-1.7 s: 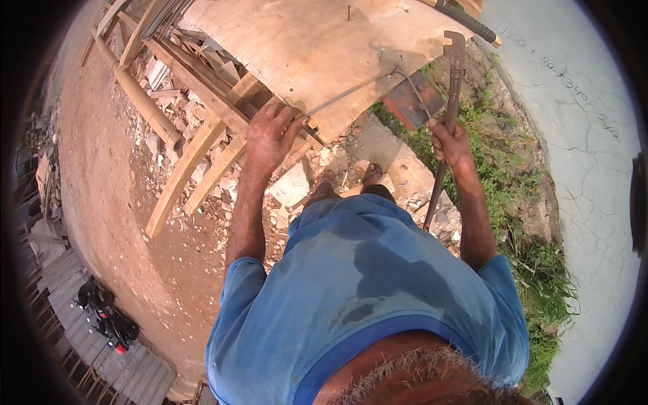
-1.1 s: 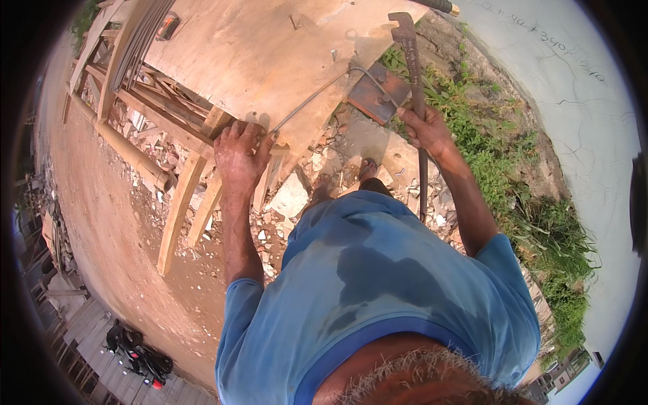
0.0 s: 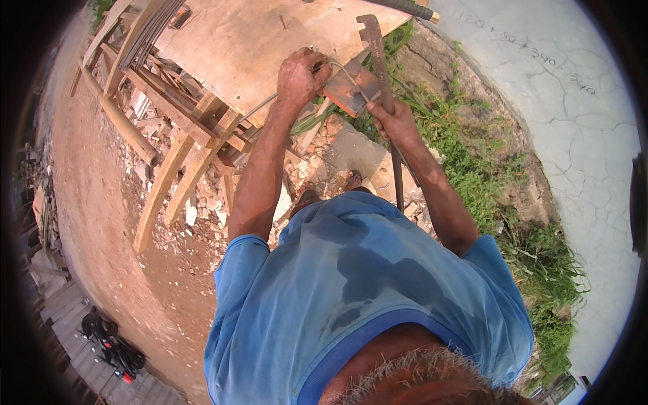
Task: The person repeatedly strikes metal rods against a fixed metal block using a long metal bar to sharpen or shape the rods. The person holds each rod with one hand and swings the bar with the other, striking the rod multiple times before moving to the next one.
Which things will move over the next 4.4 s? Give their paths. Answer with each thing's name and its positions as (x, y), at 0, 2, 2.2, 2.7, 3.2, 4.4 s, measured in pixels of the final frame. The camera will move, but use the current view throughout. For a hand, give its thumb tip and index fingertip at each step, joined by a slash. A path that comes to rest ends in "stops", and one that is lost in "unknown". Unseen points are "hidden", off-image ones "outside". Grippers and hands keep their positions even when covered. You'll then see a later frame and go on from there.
long metal bending bar with notched head: (389, 109) (449, 115) (456, 117) (447, 154) (423, 191) (408, 216)
thin bent steel rod: (334, 63) (337, 66) (339, 65) (347, 60) (356, 62) (352, 68)
left hand: (327, 69)/(323, 62) (333, 68)/(325, 63) (333, 65)/(323, 60) (337, 60)/(336, 57) (341, 58)/(340, 54) (331, 63)/(338, 59)
right hand: (369, 105)/(373, 111) (430, 119)/(445, 118) (427, 115)/(447, 119) (420, 138)/(438, 157) (400, 153)/(414, 179) (401, 277)/(406, 289)

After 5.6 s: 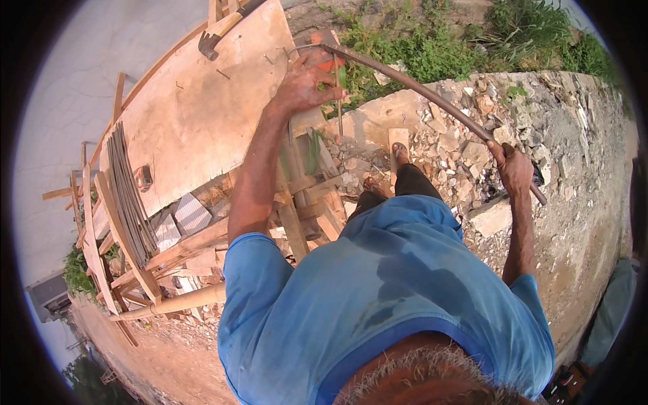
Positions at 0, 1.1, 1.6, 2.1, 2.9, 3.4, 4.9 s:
long metal bending bar with notched head: (446, 104) (439, 100) (398, 68) (329, 2) outside outside outside
thin bent steel rod: (304, 47) (300, 48) (295, 50) (288, 49) (318, 18) (299, 11) (291, 58)
left hand: (340, 95)/(332, 91) (304, 68)/(295, 63) (284, 78)/(281, 76) (247, 33)/(257, 32) outside (238, 10)/(250, 14) (259, 29)/(250, 37)
right hand: (489, 143)/(502, 156) (473, 136)/(487, 138) (404, 85)/(408, 80) (312, 21)/(313, 18) outside outside/(253, 6) outside

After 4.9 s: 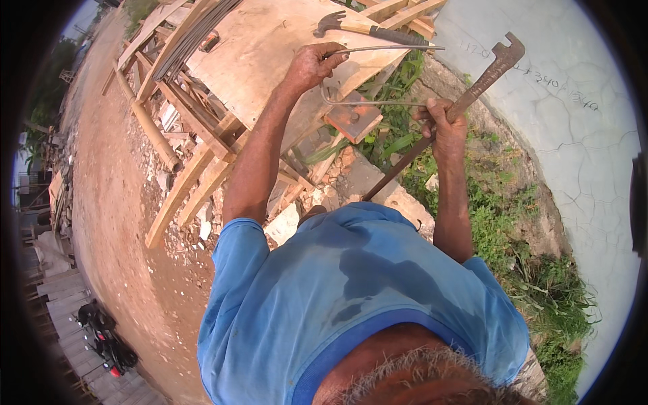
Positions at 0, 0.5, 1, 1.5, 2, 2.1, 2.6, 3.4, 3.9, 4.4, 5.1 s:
long metal bending bar with notched head: (453, 113) (442, 161) (421, 165) (424, 169) (419, 173) (421, 175) (425, 177) (454, 177) (460, 168) (455, 148) (452, 140)
thin bent steel rod: (329, 99) (344, 114) (345, 102) (350, 105) (351, 105) (354, 105) (358, 104) (360, 109) (356, 112) (359, 117) (359, 119)
left hand: (346, 58)/(342, 54) (370, 90)/(371, 84) (381, 90)/(382, 82) (387, 96)/(386, 89) (381, 93)/(387, 88) (384, 94)/(389, 90) (409, 100)/(404, 96) (408, 106)/(405, 99) (405, 107)/(398, 103) stops
right hand: (430, 99)/(427, 105) (425, 151)/(419, 156) (407, 161)/(405, 171) (409, 162)/(408, 175) (405, 165)/(405, 179) (407, 167)/(407, 180) (410, 169)/(410, 181) (441, 183)/(446, 182) (460, 182)/(465, 192) (458, 151)/(471, 157) (450, 143)/(465, 145)

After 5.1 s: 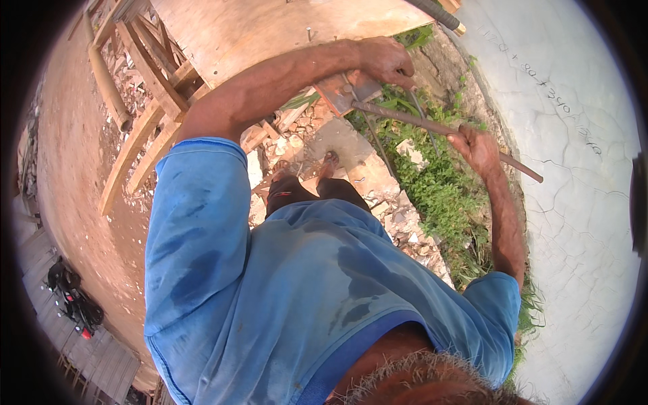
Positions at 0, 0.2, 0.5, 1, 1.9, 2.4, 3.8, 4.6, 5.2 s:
long metal bending bar with notched head: (450, 133) (452, 132) (453, 135) (446, 156) (387, 214) (346, 220) (335, 230) (485, 145) (452, 157)
thin bent steel rod: (348, 83) (348, 81) (346, 82) (352, 75) (376, 76) (381, 74) (376, 77) (452, 119) (407, 123)
left hand: (412, 88)/(395, 77) (411, 89)/(393, 76) (410, 89)/(396, 78) (415, 91)/(407, 77) (424, 79)/(432, 73) (428, 85)/(431, 73) (427, 88)/(427, 75) (455, 112)/(453, 103) (406, 100)/(386, 106)
right hand: (448, 137)/(461, 141) (448, 139)/(462, 142) (477, 148)/(488, 150) (474, 176)/(478, 178) (373, 238)/(382, 257) (334, 245)/(338, 264) (320, 252)/(325, 264) (465, 142)/(470, 141) (426, 177)/(436, 171)

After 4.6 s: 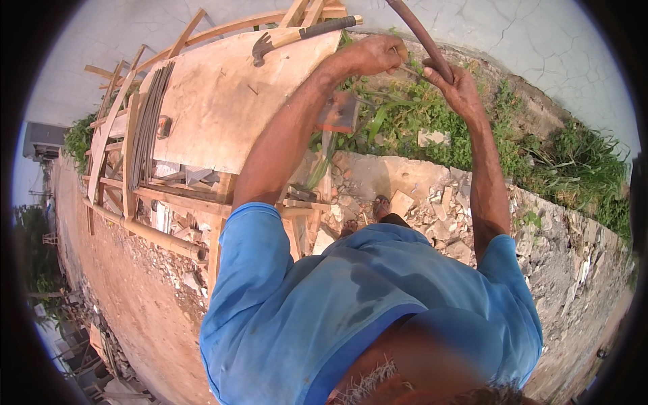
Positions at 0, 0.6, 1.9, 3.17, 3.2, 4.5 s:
long metal bending bar with notched head: (437, 61) (428, 85) (368, 123) (361, 104) (362, 104) (438, 99)
thin bent steel rod: (407, 69) (387, 95) (380, 90) (346, 106) (347, 106) (353, 115)
left hand: (403, 63)/(399, 61) (372, 84)/(369, 101) (369, 81)/(366, 84) (362, 66)/(355, 73) (363, 67)/(356, 73) (367, 70)/(357, 73)
right hand: (425, 71)/(431, 70) (427, 111)/(431, 105) (374, 132)/(376, 125) (368, 115)/(371, 107) (367, 115)/(370, 107) (451, 104)/(458, 100)

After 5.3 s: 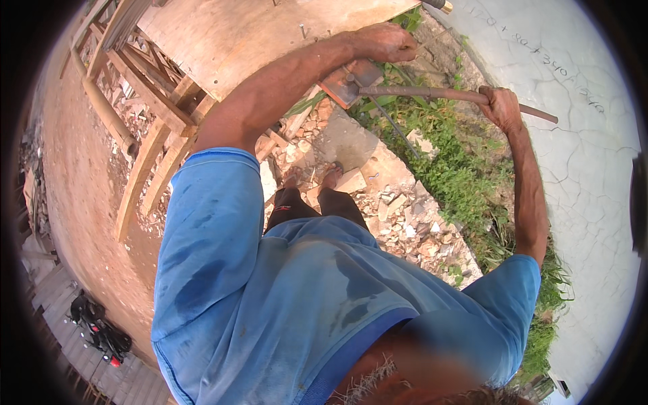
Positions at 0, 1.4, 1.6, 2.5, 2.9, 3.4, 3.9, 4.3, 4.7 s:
long metal bending bar with notched head: (458, 95) (454, 150) (458, 153) (434, 191) (440, 193) (419, 203) (380, 217) (359, 224) (366, 217)
thin bent steel rod: (367, 87) (368, 87) (373, 89) (370, 91) (371, 87) (370, 88) (375, 86) (371, 80) (362, 62)
left hand: (413, 56)/(401, 52) (420, 56)/(420, 47) (425, 57)/(425, 50) (426, 56)/(428, 51) (426, 56)/(431, 51) (427, 55)/(429, 50) (430, 53)/(429, 48) (428, 55)/(423, 54) (422, 48)/(410, 54)
right hand: (477, 98)/(482, 96) (468, 165)/(475, 161) (461, 172)/(476, 172) (433, 213)/(451, 226) (440, 216)/(447, 221) (415, 222)/(428, 226) (370, 233)/(383, 248) (349, 232)/(357, 250) (356, 230)/(362, 248)

